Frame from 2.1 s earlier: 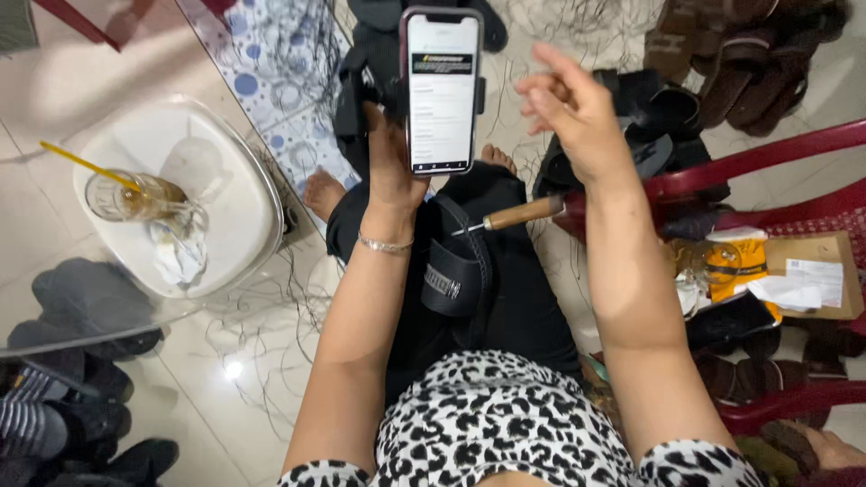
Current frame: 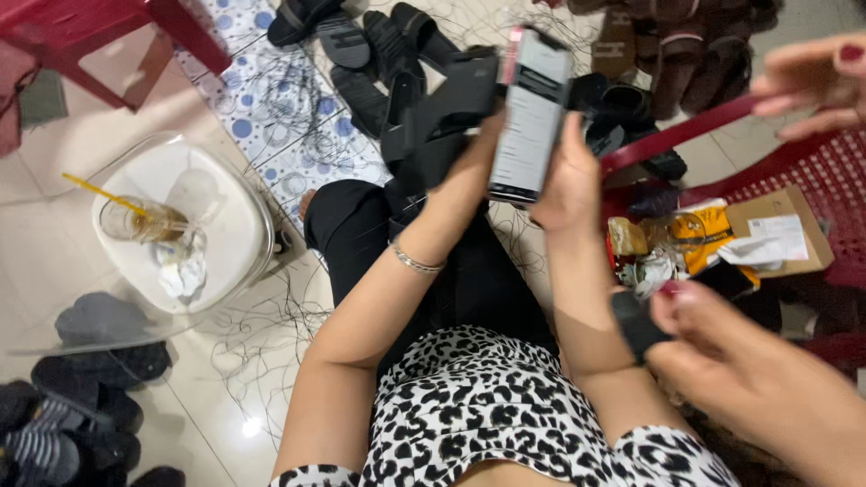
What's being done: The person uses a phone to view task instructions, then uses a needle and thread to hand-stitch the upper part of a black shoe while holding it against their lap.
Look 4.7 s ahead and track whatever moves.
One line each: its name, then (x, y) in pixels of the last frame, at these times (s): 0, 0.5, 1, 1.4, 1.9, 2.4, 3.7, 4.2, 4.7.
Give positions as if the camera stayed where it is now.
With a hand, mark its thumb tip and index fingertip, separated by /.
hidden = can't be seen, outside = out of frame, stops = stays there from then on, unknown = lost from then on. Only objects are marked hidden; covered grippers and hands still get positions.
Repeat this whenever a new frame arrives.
black phone mount with straps: (440, 115) (712, 131) (662, 132) hidden hidden hidden hidden hidden hidden
black slide sandal with patterned strap: (410, 210) (410, 210) (420, 236) (419, 230) (400, 210) (395, 194) (372, 177) (372, 177) (371, 159)
wooden-handled stitching awl: (459, 180) (459, 180) (459, 180) (449, 189) (452, 195) (540, 175) hidden hidden (476, 154)
thin black stitching thread: hidden hidden hidden hidden hidden (443, 185) (429, 176) (429, 168) (428, 160)
left hand: (521, 116)/(528, 102) (456, 305)/(458, 299) (403, 212)/(385, 233) (412, 240)/(390, 252) (399, 203)/(403, 194) (399, 188)/(396, 174) (340, 247)/(352, 251) (216, 153)/(226, 173) (442, 205)/(434, 199)
right hand: (571, 102)/(527, 90) (755, 207)/(750, 196) (648, 142)/(624, 144) (430, 184)/(423, 178) (431, 192)/(427, 181) (504, 169)/(483, 160) unknown

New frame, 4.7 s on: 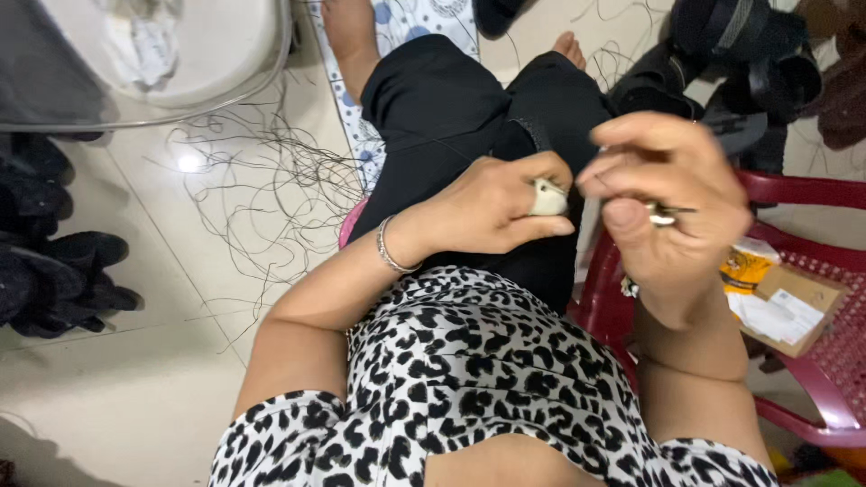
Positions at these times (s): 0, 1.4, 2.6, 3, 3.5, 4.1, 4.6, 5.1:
black slide sandal with patterned strap: (525, 146) (507, 266) (525, 209) (524, 224) (525, 203) (496, 243) stops
wooden-handled stitching awl: (660, 212) (580, 236) (559, 222) (553, 232) (603, 234) (664, 237) hidden hidden
thin black stitching thread: (593, 179) (521, 249) (529, 233) (521, 243) (543, 245) (571, 247) (548, 251) (526, 254)
left hand: (558, 220)/(547, 193) (500, 226)/(518, 196) (531, 265)/(503, 261) (515, 234)/(511, 223) (535, 253)/(544, 191) (480, 281)/(489, 261) (350, 182)/(407, 163) (414, 181)/(426, 144)
right hand: (620, 183)/(594, 181) (592, 263)/(574, 243) (557, 244)/(561, 222) (557, 247)/(558, 222) (601, 265)/(588, 265) (644, 226)/(627, 245) (547, 262)/(546, 240) (641, 239)/(618, 271)

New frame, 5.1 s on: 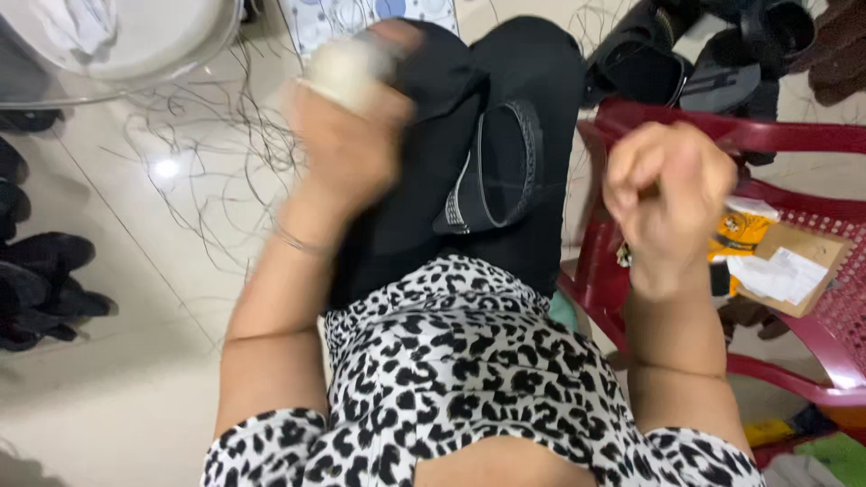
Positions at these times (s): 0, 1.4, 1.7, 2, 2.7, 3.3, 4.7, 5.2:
wooden-handled stitching awl: hidden hidden hidden (793, 388) (814, 414) hidden hidden hidden
left hand: (387, 113)/(397, 66) outside outside outside outside outside outside outside
right hand: (656, 150)/(629, 195) outside (856, 416)/(854, 393) (798, 358)/(811, 337) (828, 383)/(841, 368) (804, 342)/(804, 323) (774, 319)/(757, 302) (506, 228)/(499, 202)

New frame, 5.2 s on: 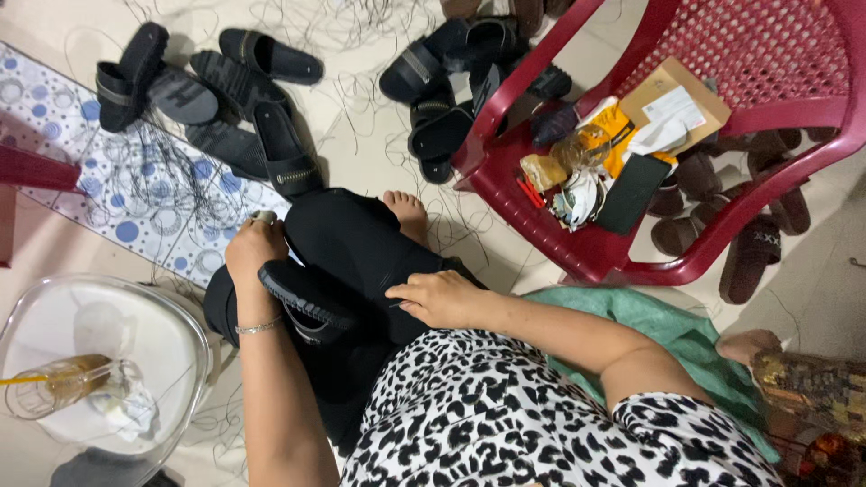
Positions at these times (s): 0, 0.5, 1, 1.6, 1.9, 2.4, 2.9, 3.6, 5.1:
black slide sandal with patterned strap: (306, 300) (306, 300) (306, 300) (306, 300) (306, 300) (320, 305) (335, 295) (327, 301) (301, 294)
wooden-handled stitching awl: hidden hidden hidden hidden (402, 250) (373, 273) (373, 263) (333, 280) (325, 288)
thin black stitching thread: hidden hidden hidden hidden (300, 322) (314, 318) (331, 301) hidden hidden
left hand: (282, 225)/(275, 224) (282, 227)/(276, 220) (282, 225)/(277, 220) (264, 219)/(259, 220) (274, 276)/(275, 256) (318, 290)/(301, 253) (337, 272)/(310, 255) (322, 274)/(300, 251) (287, 360)/(292, 338)
right hand: (403, 304)/(386, 294) (402, 303)/(387, 297) (401, 300)/(388, 296) (404, 290)/(397, 287) (402, 260)/(374, 233) (384, 281)/(345, 285) (393, 272)/(351, 269) (337, 275)/(346, 273) (336, 291)/(308, 282)

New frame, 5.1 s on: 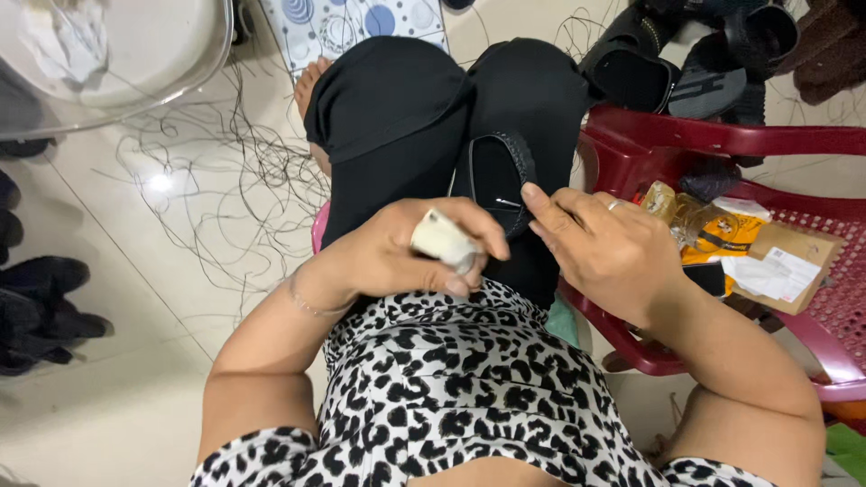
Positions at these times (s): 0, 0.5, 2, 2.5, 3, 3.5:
black slide sandal with patterned strap: (495, 187) (495, 197) (469, 203) (469, 203) (469, 203) (491, 207)
wooden-handled stitching awl: (533, 211) (636, 228) hidden (671, 207) (564, 213) (557, 199)
thin black stitching thread: hidden (549, 219) hidden (474, 223) (451, 207) (521, 202)
left hand: (481, 287)/(496, 262) (491, 205)/(508, 171) (106, 69)/(157, 49) (422, 225)/(427, 203) (347, 132)/(318, 99) (530, 160)/(509, 159)
right hand: (538, 224)/(524, 188) (651, 264)/(619, 216) (574, 232)/(546, 249) (620, 214)/(637, 163) (594, 226)/(544, 207) (583, 210)/(562, 188)

